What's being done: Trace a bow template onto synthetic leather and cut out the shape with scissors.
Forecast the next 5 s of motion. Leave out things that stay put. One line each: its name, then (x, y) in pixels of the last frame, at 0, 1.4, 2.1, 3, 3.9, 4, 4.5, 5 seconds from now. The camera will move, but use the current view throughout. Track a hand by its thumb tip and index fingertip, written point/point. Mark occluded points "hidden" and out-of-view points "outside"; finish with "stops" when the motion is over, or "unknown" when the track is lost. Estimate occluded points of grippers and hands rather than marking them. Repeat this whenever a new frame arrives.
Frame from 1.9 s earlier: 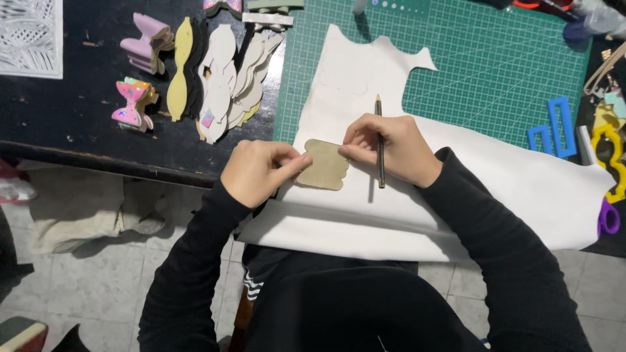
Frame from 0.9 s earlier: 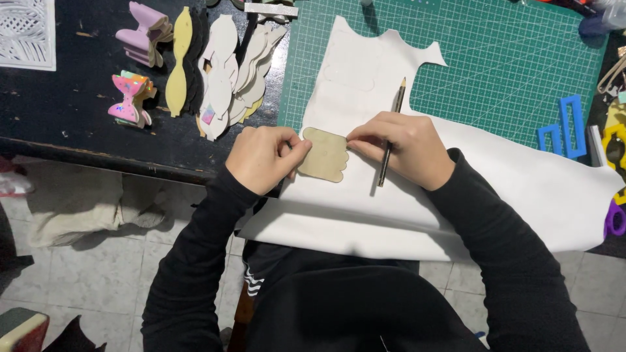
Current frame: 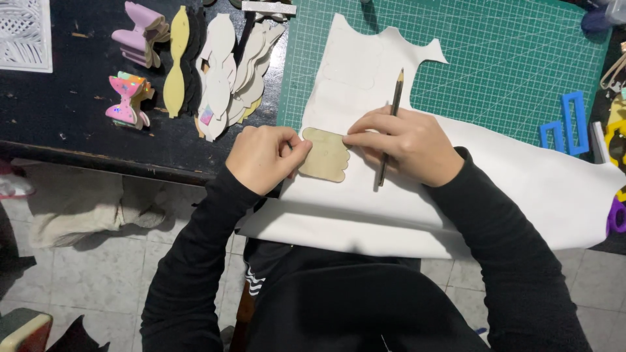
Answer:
tan scalloped bow template: (324, 154) (322, 147) (325, 145) (315, 138) stops
dark pencil: (391, 127) (392, 128) (404, 151) (338, 117) (338, 119) (338, 118) (343, 111) (348, 113)
left hand: (309, 143)/(297, 158) (367, 225)/(347, 166) (387, 212)/(339, 147) (386, 208)/(340, 149) stops
right hand: (356, 151)/(349, 139) (363, 147)/(352, 136) (389, 140)/(371, 130) (318, 137)/(333, 120) (317, 134)/(331, 119) (316, 132)/(331, 117) (321, 124)/(337, 110) (324, 124)/(342, 111)

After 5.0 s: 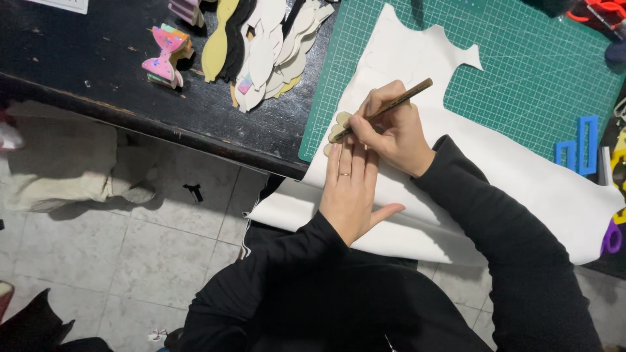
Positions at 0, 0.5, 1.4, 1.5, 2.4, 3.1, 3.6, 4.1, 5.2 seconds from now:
tan scalloped bow template: (339, 130) (341, 135) (348, 141) (349, 140) (362, 149) (362, 149) (362, 148) (364, 141) (347, 154)
dark pencil: (381, 110) (383, 107) (389, 103) (390, 102) (397, 99) (403, 103) (420, 101) (452, 114) (391, 152)
left hand: (402, 206)/(366, 145) (402, 207)/(366, 143) (402, 206)/(368, 142) (402, 207)/(368, 140) (402, 208)/(372, 144) (403, 210)/(372, 146) (402, 208)/(372, 144) (353, 151)/(367, 135) (346, 151)/(357, 147)
right hand: (356, 119)/(376, 108) (356, 116)/(377, 105) (362, 108)/(383, 100) (364, 107)/(385, 99) (370, 103)/(389, 95) (375, 102)/(393, 97) (391, 97)/(413, 92) (422, 112)/(442, 104) (365, 153)/(386, 146)

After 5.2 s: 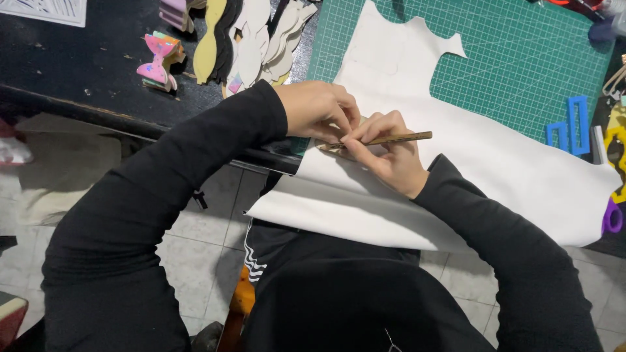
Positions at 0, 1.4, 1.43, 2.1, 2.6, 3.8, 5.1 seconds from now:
tan scalloped bow template: (335, 146) (359, 130) (359, 130) (348, 129) stops
dark pencil: (377, 141) (392, 136) (392, 136) (407, 140) (410, 137) (416, 135) (423, 130)
left hand: (333, 143)/(344, 138) (336, 151)/(347, 146) (335, 150)/(346, 145) (327, 148)/(354, 149) stops
right hand: (351, 143)/(371, 134) (364, 140)/(382, 133) (365, 141)/(383, 133) (378, 143)/(397, 135) (382, 138)/(400, 133) (387, 131)/(408, 128) (394, 126)/(416, 123)

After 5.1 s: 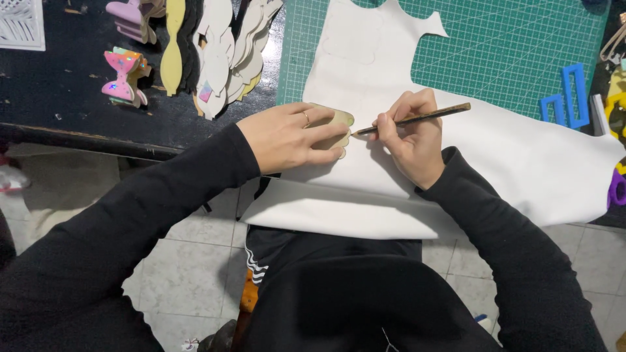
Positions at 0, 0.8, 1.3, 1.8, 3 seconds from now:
tan scalloped bow template: (331, 125) (332, 137) (332, 137) (332, 137) (329, 144)
left hand: (313, 150)/(339, 145) (314, 148)/(339, 148) (314, 149)/(338, 149) (314, 149)/(339, 150) (322, 146)/(337, 129)
right hand: (380, 117)/(402, 113) (375, 119)/(396, 114) (376, 115)/(396, 113) (380, 110)/(399, 108) (404, 94)/(419, 80)

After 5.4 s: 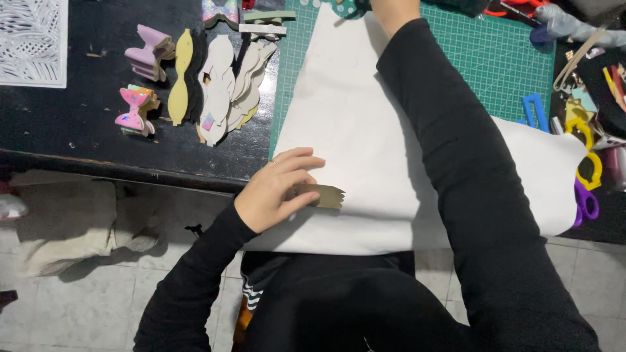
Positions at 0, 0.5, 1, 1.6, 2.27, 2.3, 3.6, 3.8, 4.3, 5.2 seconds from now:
tan scalloped bow template: (321, 197) (324, 183) (329, 171) (301, 167) (300, 163) (300, 163) (299, 163) (297, 159) (303, 156) (302, 150)
dark pencil: hidden (390, 69) (375, 149) (360, 150) (363, 141) (363, 141) (353, 152) (354, 152) (387, 108) (414, 32)
white synthetic leather sheet: hidden (381, 183) (381, 183) (381, 183) (381, 183) (381, 183) (381, 183) (381, 183) (381, 183) (392, 169)
left hand: (315, 198)/(310, 189) (317, 187)/(312, 176) (317, 188)/(300, 151) (285, 174)/(265, 152) (285, 168)/(264, 154) (285, 168)/(264, 154) (314, 192)/(299, 173) (346, 212)/(316, 167) (354, 216)/(317, 166) (362, 209)/(315, 157)

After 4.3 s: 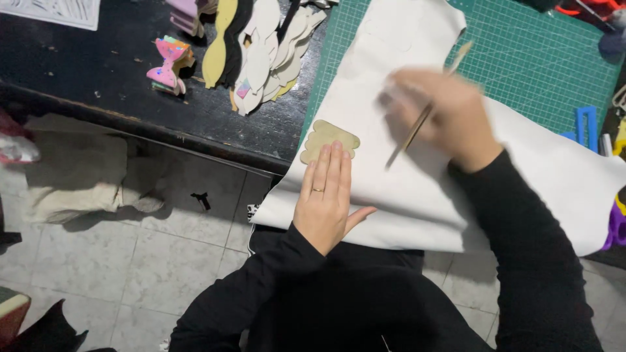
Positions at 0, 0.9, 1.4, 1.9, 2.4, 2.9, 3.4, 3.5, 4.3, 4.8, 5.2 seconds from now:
tan scalloped bow template: (329, 142) (329, 135) (314, 141) (316, 133) (315, 131) (317, 135) (325, 142) (325, 142) (327, 140) stops
dark pencil: (430, 103) (468, 25) (350, 109) (346, 108) (345, 107) (343, 109) (347, 104) (349, 105) (353, 102) (359, 98) (360, 97)
white synthetic leather sheet: (421, 176) (420, 167) (396, 178) stops
left hand: (372, 210)/(344, 154) (382, 204)/(343, 145) (381, 203)/(343, 145) stops
right hand: (400, 103)/(400, 84) (442, 14)/(470, 9) (331, 124)/(336, 114) (325, 122)/(341, 109) (321, 123)/(339, 112) (321, 124)/(337, 110) (323, 117)/(338, 108) (323, 116)/(339, 107) (328, 111)/(346, 101) (333, 105)/(351, 96) (334, 104)/(352, 96)

